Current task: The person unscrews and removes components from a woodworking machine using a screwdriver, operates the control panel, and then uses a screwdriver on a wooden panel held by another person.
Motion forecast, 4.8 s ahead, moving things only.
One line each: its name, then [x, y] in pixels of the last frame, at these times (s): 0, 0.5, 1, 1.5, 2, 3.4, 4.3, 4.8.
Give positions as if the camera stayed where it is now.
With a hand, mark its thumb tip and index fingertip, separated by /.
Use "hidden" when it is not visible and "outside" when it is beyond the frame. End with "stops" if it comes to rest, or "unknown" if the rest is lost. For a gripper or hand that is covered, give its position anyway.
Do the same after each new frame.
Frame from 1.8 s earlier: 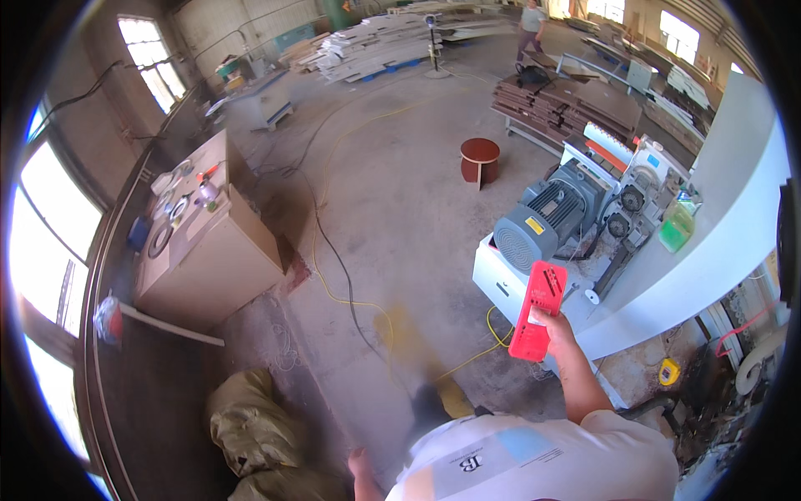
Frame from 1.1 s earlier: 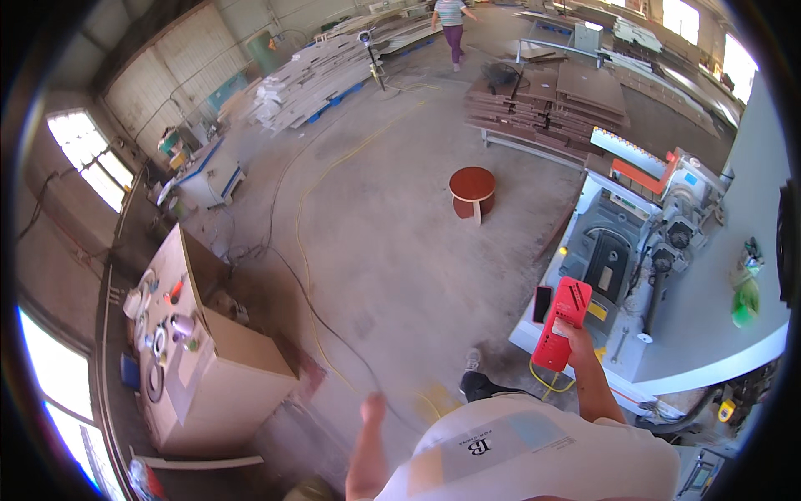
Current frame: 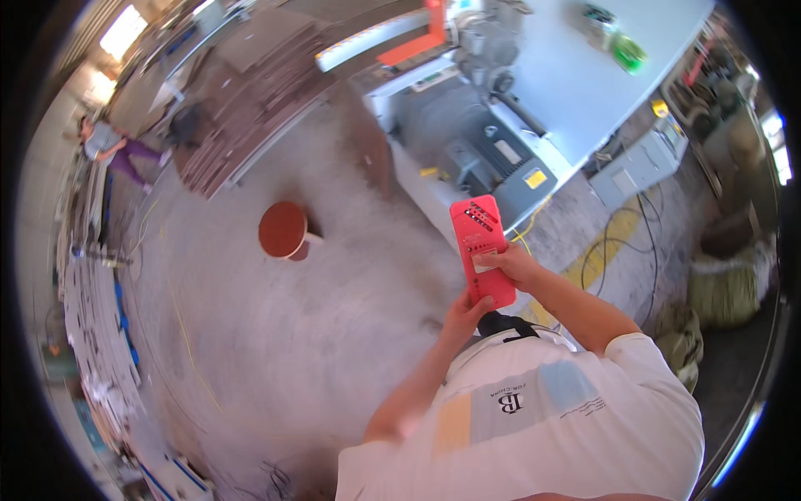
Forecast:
red plastic tool case: [483, 253] [549, 229] [524, 170] stops
yellow-handled screwdriver: hidden hidden hidden hidden [679, 123] [683, 166] [560, 331] [462, 364]
left hand: [490, 298]/[489, 287] [525, 266]/[523, 262] [511, 203]/[506, 206] [504, 253]/[488, 247] [528, 286]/[524, 286] [624, 251]/[618, 253] [567, 323]/[550, 331] [478, 366]/[474, 371]
right hand: [479, 260]/[475, 249] [574, 254]/[567, 255] [619, 284]/[617, 287] [617, 287]/[615, 291] [658, 205]/[657, 207] [677, 175]/[675, 173] [618, 230]/[619, 230] [486, 250]/[488, 254]

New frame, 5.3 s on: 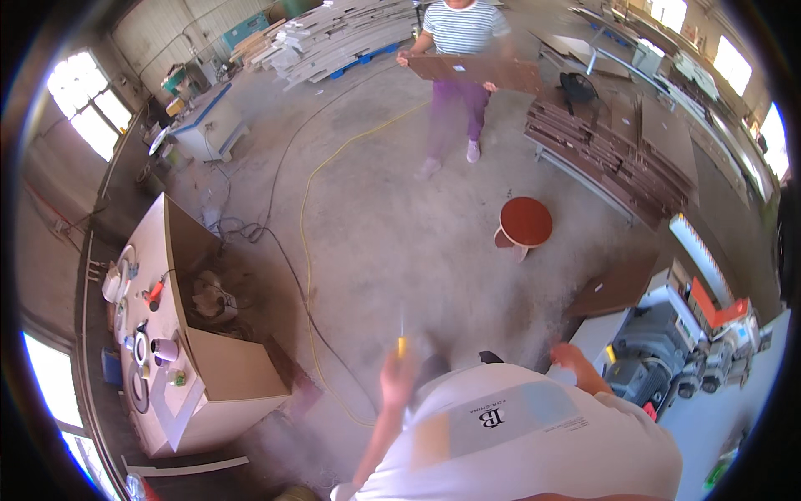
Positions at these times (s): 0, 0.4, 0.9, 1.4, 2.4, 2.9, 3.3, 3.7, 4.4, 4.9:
yellow-handled screwdriver: [402, 342] [395, 238] [408, 180] [412, 143] [424, 102] [426, 95] [427, 110] stops
brown wooden panel with white label: [469, 70] [469, 70] [412, 75] [409, 76] [430, 89] [434, 89] [436, 96] [435, 97] [434, 98] [429, 103]
left hand: [406, 357]/[406, 356] [394, 261]/[390, 261] [414, 199]/[411, 208] [415, 157]/[411, 162] [423, 111]/[421, 115] [416, 101]/[414, 104] [418, 128]/[416, 130] stops
right hand: [544, 357]/[545, 357] [544, 296]/[545, 295] [451, 112]/[447, 97] [455, 99]/[460, 95] [455, 93]/[468, 99] [451, 109]/[464, 118] [452, 118]/[464, 128] stops

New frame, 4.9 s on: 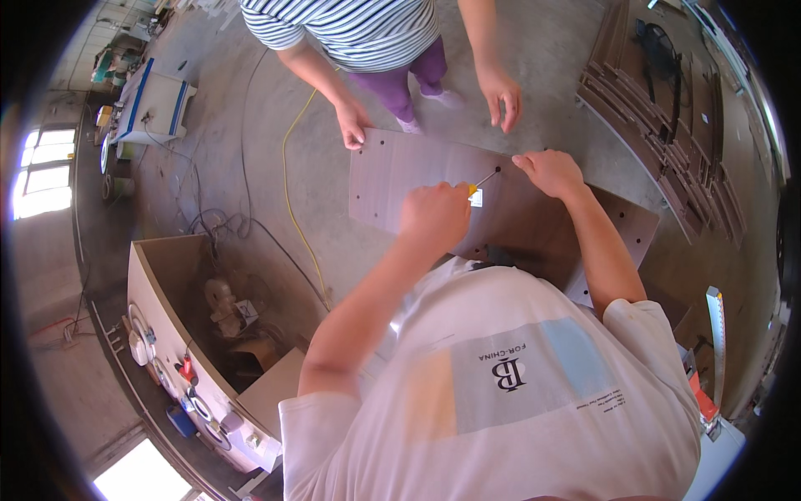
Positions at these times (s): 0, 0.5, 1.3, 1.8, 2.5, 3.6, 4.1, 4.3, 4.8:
yellow-handled screwdriver: [476, 188] [475, 196] [476, 205] [473, 200] [477, 203] [477, 211] [472, 209] stops
brown wooden panel with white label: [501, 209] [498, 211] [497, 212] [498, 211] [497, 215] [493, 221] stops
left hand: [460, 206]/[455, 201] [470, 215]/[464, 206] [466, 217]/[473, 221] [467, 214]/[466, 222] [469, 214]/[473, 223] [476, 234]/[474, 212] [468, 238]/[468, 211] stops
right hand: [519, 158]/[533, 171] [516, 159]/[530, 171] [516, 162]/[529, 174] [517, 162]/[531, 175] [514, 164]/[525, 173] [510, 169]/[522, 180] [503, 171]/[515, 179] stops

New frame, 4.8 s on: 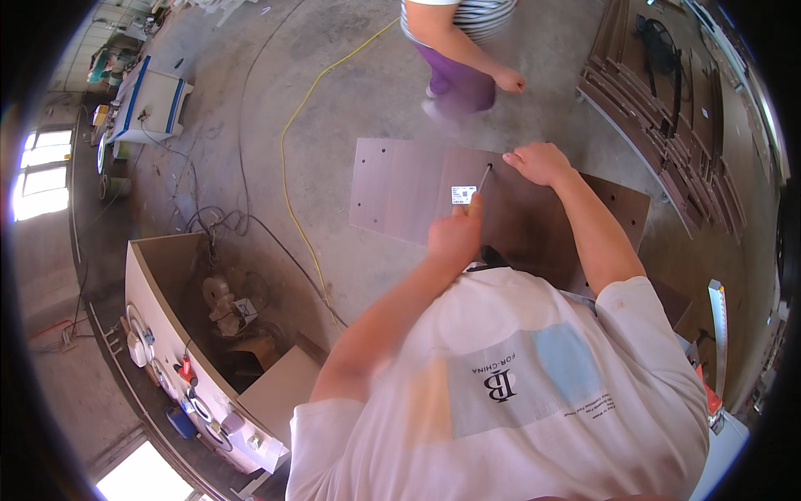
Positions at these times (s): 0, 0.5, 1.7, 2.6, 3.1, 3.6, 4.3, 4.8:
yellow-handled screwdriver: [478, 194] [468, 198] [355, 268] [280, 294] [211, 291] [181, 291] [155, 280] [195, 324]
brown wooden panel with white label: [494, 208] [479, 206] [358, 232] [239, 246] [182, 250] [158, 255] [142, 265] [146, 296]
left hand: [472, 227]/[472, 196] [466, 217]/[468, 196] [364, 261]/[367, 254] [277, 283]/[279, 279] [209, 283]/[213, 279] [177, 285]/[179, 282] [153, 276]/[156, 274] [191, 315]/[193, 316]
right hand: [507, 157]/[521, 166] [503, 157]/[516, 161] [371, 149]/[388, 137] [216, 212]/[222, 198] [182, 174]/[192, 161] [154, 198]/[160, 186] [144, 228]/[154, 221] [157, 266]/[168, 264]

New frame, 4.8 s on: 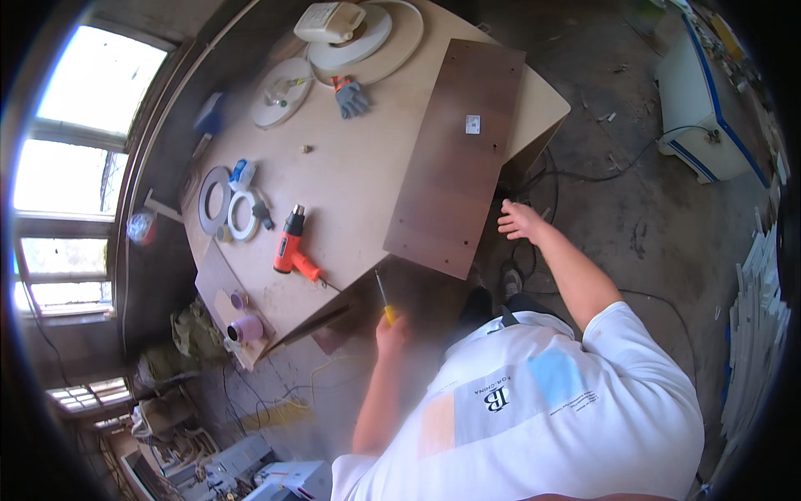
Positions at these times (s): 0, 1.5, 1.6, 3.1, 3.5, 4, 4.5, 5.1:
yellow-handled screwdriver: [388, 309] [439, 447] [440, 451] [339, 365] [264, 240] stops
dark gray-blue work glove: [262, 214] [262, 214] [262, 214] [262, 214] [262, 214] [262, 214] [265, 213] [219, 215]
left hand: [404, 319]/[402, 315] [444, 444]/[449, 442] [443, 447]/[449, 445] [295, 428]/[297, 423] [290, 424]/[293, 422] [286, 417]/[289, 417] [297, 409]/[300, 409] [278, 388]/[283, 383]
right hand: [504, 199]/[500, 211] [422, 332]/[425, 328] [421, 330]/[425, 326] [325, 376]/[336, 368] [281, 304]/[296, 294] [317, 332]/[323, 329] [278, 214]/[280, 200] [232, 205]/[226, 200]

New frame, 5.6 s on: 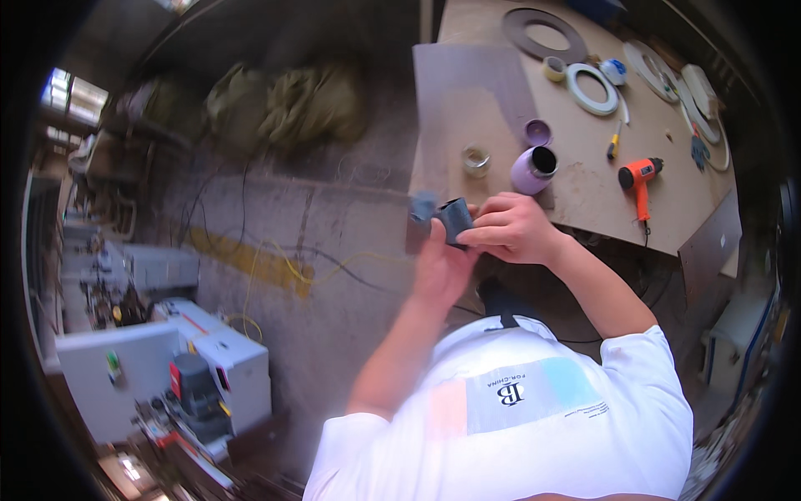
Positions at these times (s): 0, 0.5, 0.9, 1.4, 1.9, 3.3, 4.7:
dark gray-blue work glove: [447, 217] [288, 310] [322, 322] [348, 359] [320, 350] [373, 325] [378, 420]
left hand: [432, 222]/[462, 209] [301, 294]/[297, 285] [336, 313]/[335, 303] [357, 354]/[368, 339] [318, 349]/[318, 334] [396, 329]/[391, 321] [386, 384]/[380, 380]
right hand: [480, 240]/[466, 229] [330, 201]/[322, 204] [341, 256]/[334, 260] [368, 243]/[358, 242] [308, 303]/[311, 308] [396, 222]/[382, 229] [404, 232]/[394, 231]

